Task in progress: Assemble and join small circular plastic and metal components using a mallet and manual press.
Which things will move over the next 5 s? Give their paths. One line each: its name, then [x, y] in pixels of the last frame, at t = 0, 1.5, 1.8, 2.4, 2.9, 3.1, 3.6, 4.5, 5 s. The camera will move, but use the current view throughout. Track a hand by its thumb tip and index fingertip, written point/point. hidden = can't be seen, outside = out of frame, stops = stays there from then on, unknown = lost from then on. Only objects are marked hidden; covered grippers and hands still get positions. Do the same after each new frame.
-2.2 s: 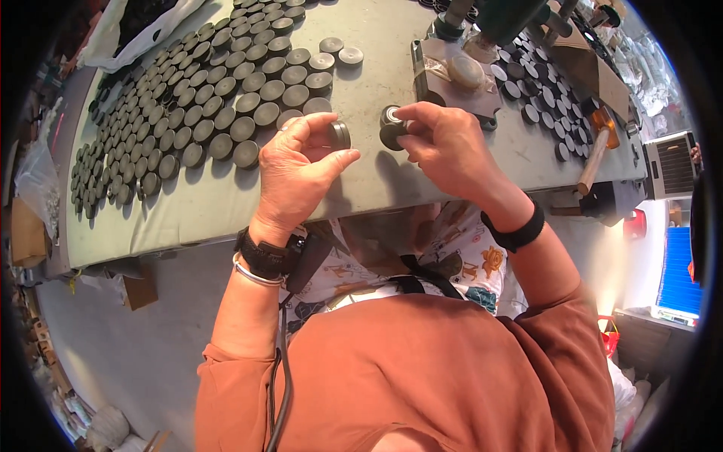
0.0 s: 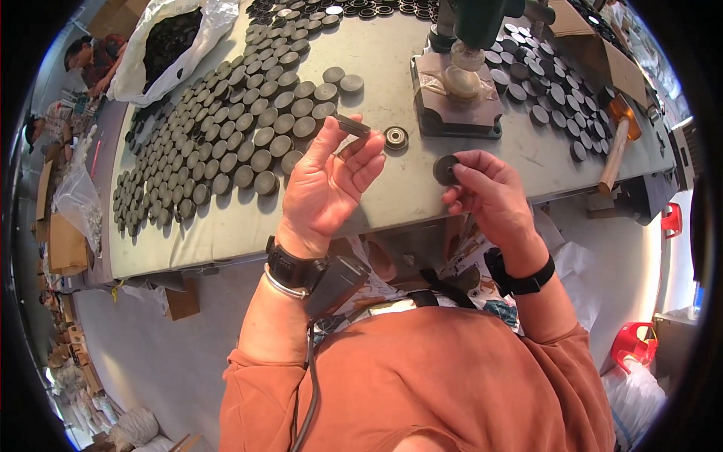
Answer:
dark plastic wheel half with metal bearing: [395, 138] [395, 138] [388, 141] [380, 161] [382, 164] [381, 164] [384, 166] [394, 191] [400, 144]
dark round plastic cap with centre peg: [446, 169] [546, 72] [520, 68] [419, 149] [383, 157] [384, 158] [384, 163] [394, 183] [400, 139]
left hand: [322, 124]/[356, 119] [379, 150]/[362, 121] [396, 154]/[381, 129] [365, 153]/[382, 147] [377, 159]/[395, 149] [373, 155]/[391, 148] [380, 167]/[381, 136] [381, 202]/[383, 179] [387, 177]/[362, 137]
right hand: [457, 165]/[451, 161] [543, 66]/[546, 65] [528, 65]/[525, 65] [436, 137]/[425, 144] [399, 165]/[393, 152] [398, 174]/[388, 162] [397, 166]/[396, 154] [401, 197]/[401, 178] [410, 134]/[410, 138]

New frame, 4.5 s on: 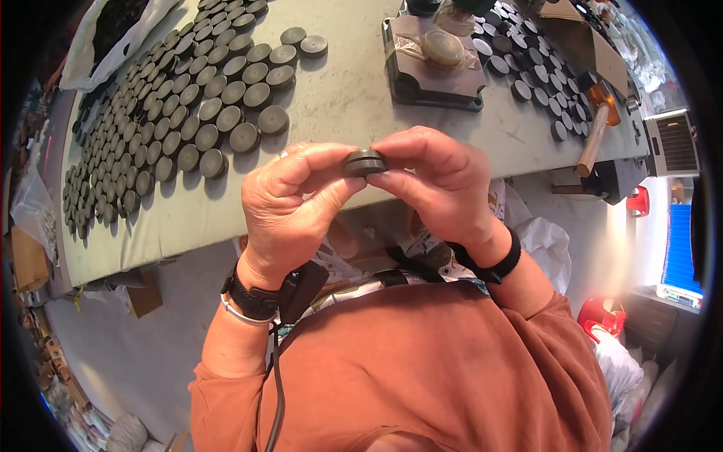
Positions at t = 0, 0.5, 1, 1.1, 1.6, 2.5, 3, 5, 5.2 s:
dark plastic wheel half with metal bearing: [365, 167] [371, 112] [370, 112] [368, 113] [366, 118] [379, 125] [385, 128] [431, 39] [421, 41]
dark round plastic cap with centre peg: [365, 158] [371, 106] [371, 107] [369, 108] [368, 114] [383, 122] [385, 126] [431, 37] [421, 39]
metal press lever with red knob: hidden hidden hidden hidden hidden hidden outside hidden [643, 60]
left hand: [349, 180]/[352, 153] [355, 150]/[325, 104] [380, 124]/[381, 109] [382, 124]/[386, 113] [374, 132]/[369, 107] [389, 149]/[377, 113] [370, 112]/[384, 106] [439, 59]/[429, 39] [425, 60]/[411, 35]
right hand: [374, 175]/[374, 152] [384, 100]/[381, 105] [387, 99]/[378, 112] [386, 100]/[375, 114] [387, 112]/[391, 115] [388, 133]/[381, 116] [406, 142]/[418, 97] unknown

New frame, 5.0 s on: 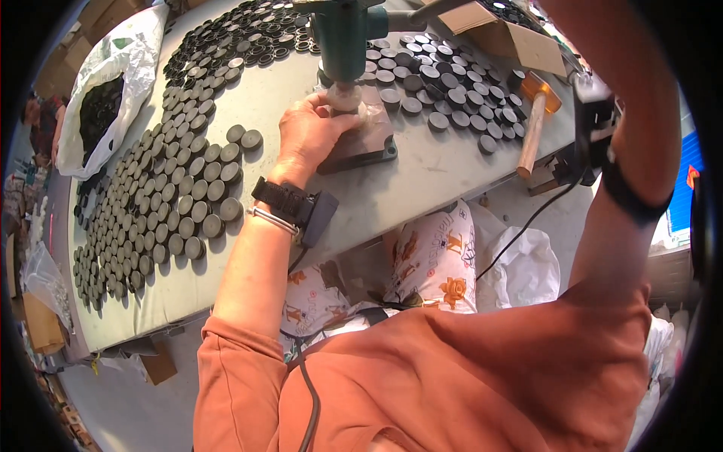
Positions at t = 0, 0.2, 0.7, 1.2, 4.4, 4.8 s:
metal press lever with red knob: [443, 7] [454, 54] [448, 88] outside outside [439, 6]
dark grey plastic wheel: [251, 139] [251, 139] [251, 139] [251, 139] [251, 139] [351, 108]
dark grey plastic wheel: [230, 209] [230, 209] [230, 209] [230, 209] [243, 190] [326, 111]
left hand: [352, 123]/[341, 106] [341, 127]/[327, 107] [349, 127]/[331, 103] [357, 121]/[344, 109] [256, 195]/[237, 173] [339, 126]/[306, 93]
right hand: outside/[563, 5] [485, 73]/[493, 80] [456, 160]/[465, 143] outside outside outside

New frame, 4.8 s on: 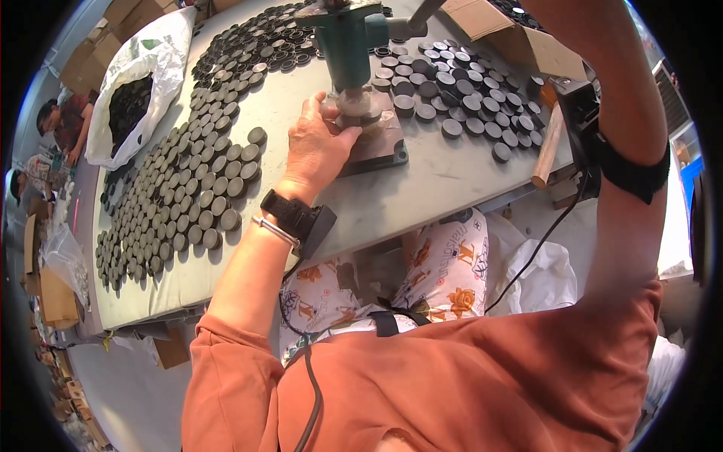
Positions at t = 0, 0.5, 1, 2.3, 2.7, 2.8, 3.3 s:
metal press lever with red knob: [430, 8] [426, 14] [451, 91] hidden [436, 15] [452, 24] [453, 93]
dark grey plastic wheel: [342, 115] [347, 111] [355, 117] [373, 110] [381, 107] stops
dark grey plastic wheel: [256, 136] [256, 136] [256, 136] [345, 113] [358, 109] [350, 112] [350, 119]
left hand: [354, 130]/[323, 96] [362, 121]/[321, 86] [344, 127]/[305, 94] [359, 124]/[336, 91] [371, 123]/[338, 86] [364, 125]/[328, 88] [274, 155]/[253, 138]
right hand: outside outside/[510, 2] [462, 152]/[481, 161] unknown

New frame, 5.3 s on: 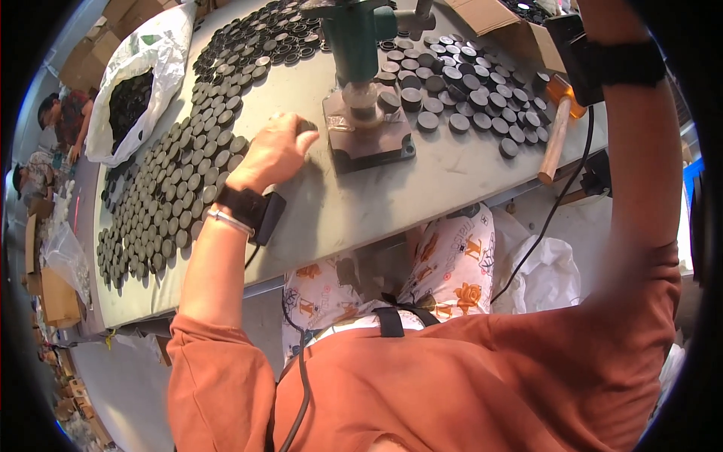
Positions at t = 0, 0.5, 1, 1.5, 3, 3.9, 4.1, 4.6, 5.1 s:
dark plastic wheel half with metal bearing: [305, 130] [313, 167] [294, 178] [296, 189] [316, 192] [322, 189] [309, 190] [321, 190] [324, 200]
dark round plastic cap: [305, 125] [298, 171] [272, 186] [272, 196] [277, 196] [267, 201] [284, 211] [323, 197] [307, 218]
left hand: [311, 136]/[302, 122] [315, 179]/[320, 144] [309, 193]/[304, 159] [306, 204]/[293, 175] [289, 198]/[294, 175] [290, 208]/[280, 182] [319, 223]/[303, 195] [325, 196]/[311, 184] [310, 200]/[320, 185]

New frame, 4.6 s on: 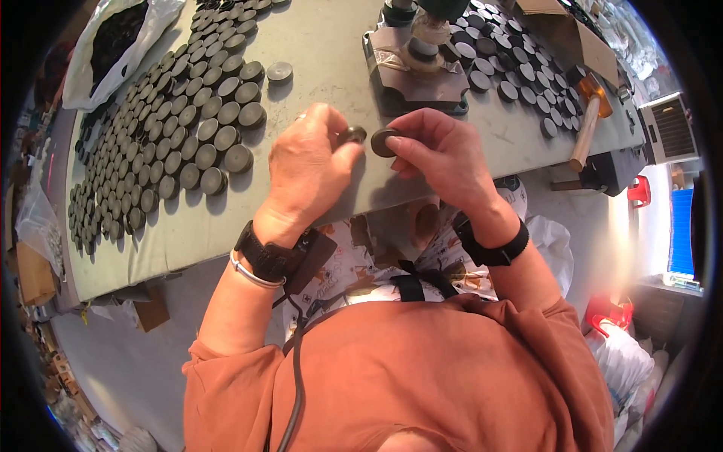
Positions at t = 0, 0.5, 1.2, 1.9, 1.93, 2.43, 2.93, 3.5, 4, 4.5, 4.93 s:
metal press lever with red knob: hidden hidden hidden hidden hidden hidden outside outside outside hidden [605, 66]
dark grey plastic wheel: [423, 49] [423, 49] [423, 49] [423, 49] [423, 49] [423, 49] [423, 49] [495, 39] hidden hidden hidden
dark plastic wheel half with metal bearing: [354, 136] [367, 148] [369, 157] [365, 158] [366, 158] [372, 165] [355, 119] [410, 55] stops
dark round plastic cap: [384, 142] [370, 168] [369, 171] [367, 168] [368, 168] [372, 173] [354, 117] [408, 53] stops
left hand: [355, 144]/[339, 128] [346, 145]/[358, 129] [347, 165]/[361, 147] [359, 179]/[359, 150] [359, 179]/[359, 150] [358, 184]/[360, 161] [362, 136]/[354, 104] [415, 65]/[401, 45] [415, 66]/[406, 47] [424, 65]/[413, 46] [399, 70]/[384, 47]
right hand: [393, 139]/[390, 131] [387, 169]/[383, 157] [385, 174]/[389, 166] [373, 179]/[373, 154] [374, 179]/[373, 156] [377, 185]/[377, 174] [408, 83]/[432, 67] [487, 28]/[498, 25] unknown

